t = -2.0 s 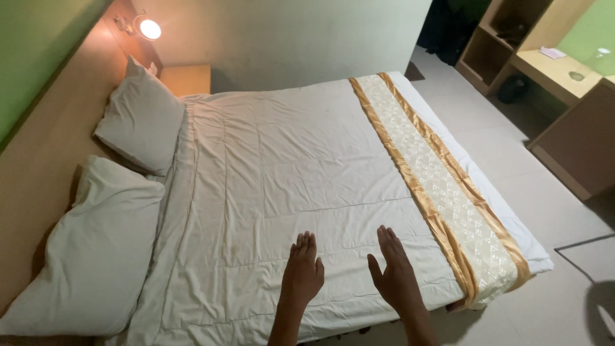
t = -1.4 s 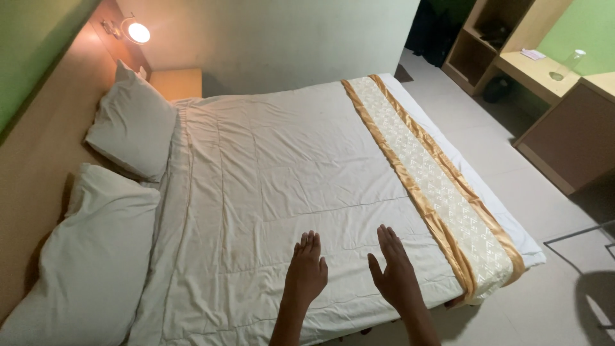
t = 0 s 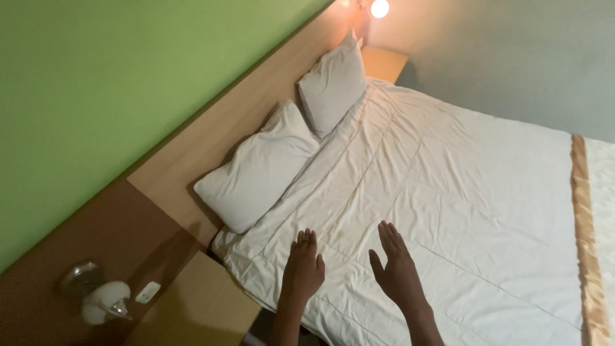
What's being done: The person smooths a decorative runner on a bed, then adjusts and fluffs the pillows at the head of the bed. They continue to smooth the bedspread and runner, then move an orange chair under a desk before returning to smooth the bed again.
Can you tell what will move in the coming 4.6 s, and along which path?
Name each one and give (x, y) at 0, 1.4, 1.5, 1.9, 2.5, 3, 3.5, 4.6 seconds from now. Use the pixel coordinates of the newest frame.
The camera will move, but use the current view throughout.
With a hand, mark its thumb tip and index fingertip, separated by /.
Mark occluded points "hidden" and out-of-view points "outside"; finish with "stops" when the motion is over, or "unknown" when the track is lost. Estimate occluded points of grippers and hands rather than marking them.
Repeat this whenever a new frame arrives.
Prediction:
white pillow: (258, 171) (258, 171) (258, 171) (258, 171) (258, 171) (258, 171) (258, 171) (287, 191)
left hand: (319, 256)/(311, 232) (324, 251)/(316, 230) (313, 244)/(306, 223) (255, 211)/(248, 195) (224, 193)/(217, 181) (226, 180)/(214, 167) (228, 178)/(215, 168) (294, 216)/(283, 207)
right hand: (370, 251)/(381, 223) (373, 239)/(381, 215) (362, 230)/(368, 206) (292, 194)/(299, 174) (265, 173)/(269, 156) (266, 158)/(269, 144) (259, 152)/(259, 140) (313, 183)/(300, 178)

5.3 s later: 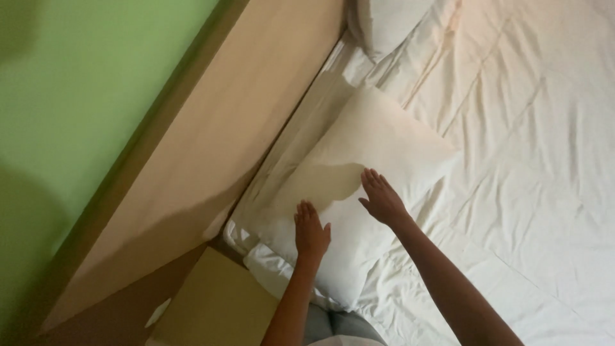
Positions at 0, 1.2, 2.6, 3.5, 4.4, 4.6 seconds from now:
white pillow: (348, 192) (344, 180) (366, 195) (376, 193) (283, 145) (282, 142)
left hand: (329, 223)/(308, 201) (315, 209)/(294, 186) (327, 219)/(302, 208) (354, 244)/(344, 229) (238, 180)/(220, 162) (233, 177)/(225, 163)
right hand: (361, 198)/(364, 172) (338, 183)/(342, 158) (386, 160)/(379, 154) (409, 172)/(397, 161) (291, 120)/(276, 97) (294, 118)/(279, 96)

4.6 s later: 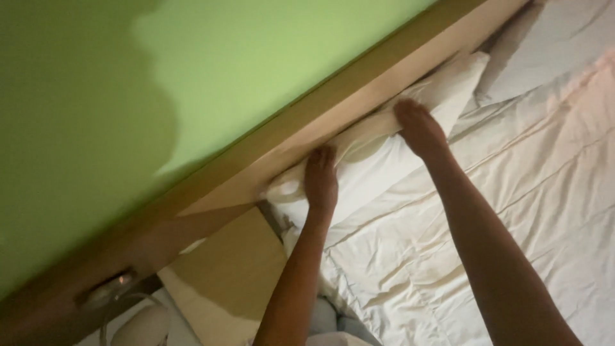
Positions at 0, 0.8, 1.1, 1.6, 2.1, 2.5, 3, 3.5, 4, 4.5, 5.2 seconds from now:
white pillow: (375, 149) (380, 183) stops
left hand: (332, 163)/(331, 148) (353, 238)/(340, 212) (426, 288)/(428, 256) outside outside outside outside outside outside outside outside
right hand: (399, 133)/(397, 107) (428, 250)/(456, 228) (467, 330)/(506, 315) outside outside outside outside outside outside outside outside

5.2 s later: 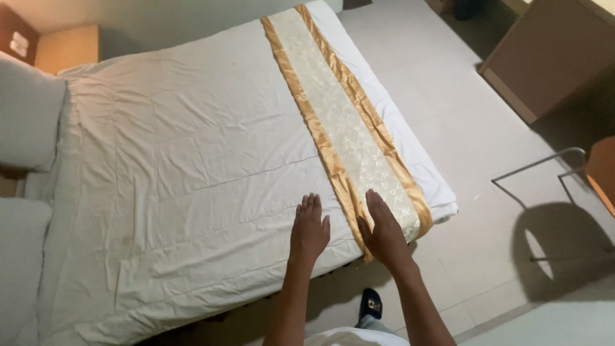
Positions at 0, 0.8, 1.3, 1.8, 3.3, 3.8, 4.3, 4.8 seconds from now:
left hand: (329, 217)/(317, 196) (397, 203)/(384, 182) (435, 185)/(419, 167) (462, 181)/(440, 166) (480, 140)/(458, 132) (469, 132)/(448, 131) (486, 126)/(467, 131) (484, 118)/(466, 126)
right hand: (358, 219)/(369, 193) (419, 204)/(431, 177) (467, 182)/(475, 155) (493, 167)/(492, 142) (517, 119)/(506, 98) (497, 101)/(482, 84) (501, 90)/(481, 80) (506, 87)/(488, 79)

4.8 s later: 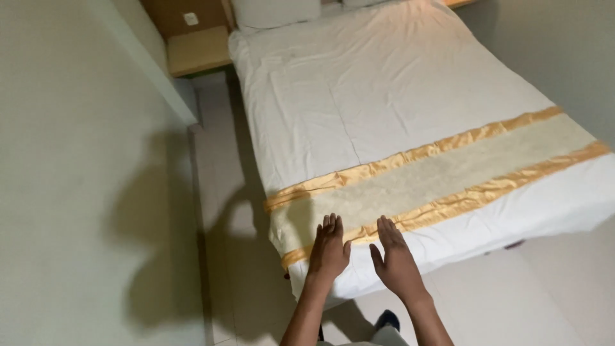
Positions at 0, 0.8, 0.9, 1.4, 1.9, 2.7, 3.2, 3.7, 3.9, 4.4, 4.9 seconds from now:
left hand: (349, 242)/(337, 217) (392, 235)/(373, 216) (396, 228)/(378, 209) (429, 210)/(412, 193) (489, 192)/(468, 176) (558, 160)/(536, 145) (601, 152)/(578, 139) outside/(614, 128) outside outside outside
right hand: (373, 246)/(380, 221) (432, 221)/(432, 192) (439, 231)/(438, 200) (476, 200)/(477, 172) (522, 173)/(524, 146) (582, 158)/(580, 131) outside outside outside outside outside

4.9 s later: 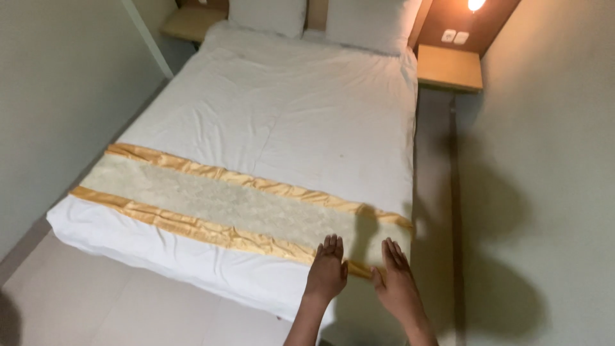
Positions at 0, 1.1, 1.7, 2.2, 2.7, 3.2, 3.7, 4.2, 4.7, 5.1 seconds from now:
left hand: (344, 263)/(337, 239) (421, 266)/(401, 246) (394, 269)/(369, 259) (407, 286)/(381, 284) (396, 281)/(372, 279) (386, 262)/(364, 268) (404, 284)/(387, 293) (382, 282)/(372, 293) (380, 277)/(370, 283) (387, 262)/(376, 267)
right hand: (374, 267)/(387, 240) (458, 271)/(460, 242) (430, 254)/(415, 227) (431, 234)/(415, 212) (433, 237)/(415, 215) (398, 206)/(377, 192) (396, 234)/(374, 226) (366, 277)/(349, 276) (359, 273)/(347, 272) (370, 249)/(356, 245)

